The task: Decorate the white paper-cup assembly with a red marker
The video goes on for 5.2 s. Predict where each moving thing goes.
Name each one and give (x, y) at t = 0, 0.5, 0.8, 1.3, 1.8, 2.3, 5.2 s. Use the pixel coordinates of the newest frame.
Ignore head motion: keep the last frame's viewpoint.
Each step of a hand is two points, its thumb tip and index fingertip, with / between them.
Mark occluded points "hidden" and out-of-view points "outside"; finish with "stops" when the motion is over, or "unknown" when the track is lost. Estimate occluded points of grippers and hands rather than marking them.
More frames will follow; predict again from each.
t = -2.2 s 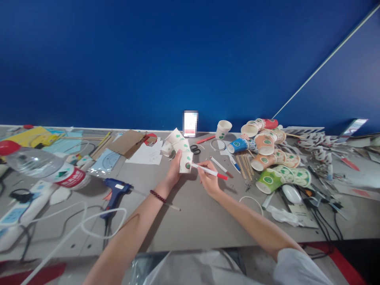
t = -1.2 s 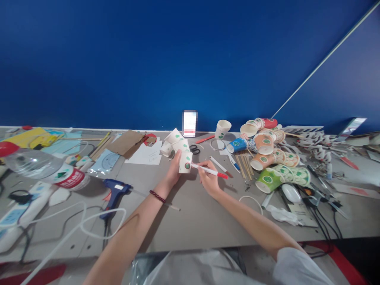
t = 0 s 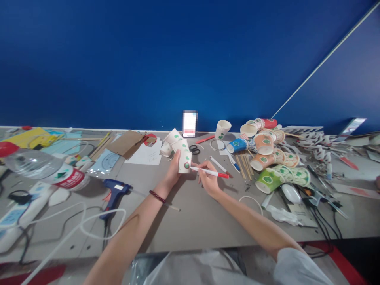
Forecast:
red-capped white marker: (210, 172) (210, 172) (210, 171) (209, 171) (207, 172) (206, 172) (209, 239)
right hand: (196, 167)/(199, 170) (196, 167)/(199, 171) (198, 166)/(199, 169) (197, 166)/(198, 168) (195, 167)/(196, 168) (194, 168)/(195, 169) (179, 253)/(182, 253)

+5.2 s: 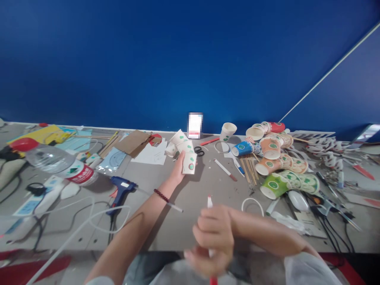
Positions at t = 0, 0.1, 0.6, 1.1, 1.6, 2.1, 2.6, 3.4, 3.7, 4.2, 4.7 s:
white paper-cup assembly: (186, 151) (187, 152) (186, 151) (192, 150) (198, 122) (198, 121) (214, 122) (196, 139) (191, 143) (188, 148) (190, 151)
red-capped white marker: (211, 241) (201, 220) (211, 150) (206, 151) (218, 133) (218, 131) (235, 136) (211, 145) (204, 148) (226, 158) (215, 178)
white paper cup rim ring: (252, 209) (252, 209) hidden hidden hidden (228, 196) (236, 198) (242, 197) stops
left hand: (185, 149)/(192, 153) (185, 150)/(194, 155) (182, 148)/(191, 150) (189, 149)/(196, 150) (219, 191)/(225, 180) (222, 195)/(226, 196) (231, 208)/(238, 199) (192, 142)/(201, 146) (185, 143)/(195, 143) (183, 146)/(193, 149) (185, 150)/(198, 154)
right hand: (181, 253)/(184, 253) (179, 219)/(181, 220) (199, 151)/(200, 150) (193, 158)/(196, 150) (206, 126)/(202, 135) (206, 123)/(206, 135) (222, 128)/(218, 136) unknown

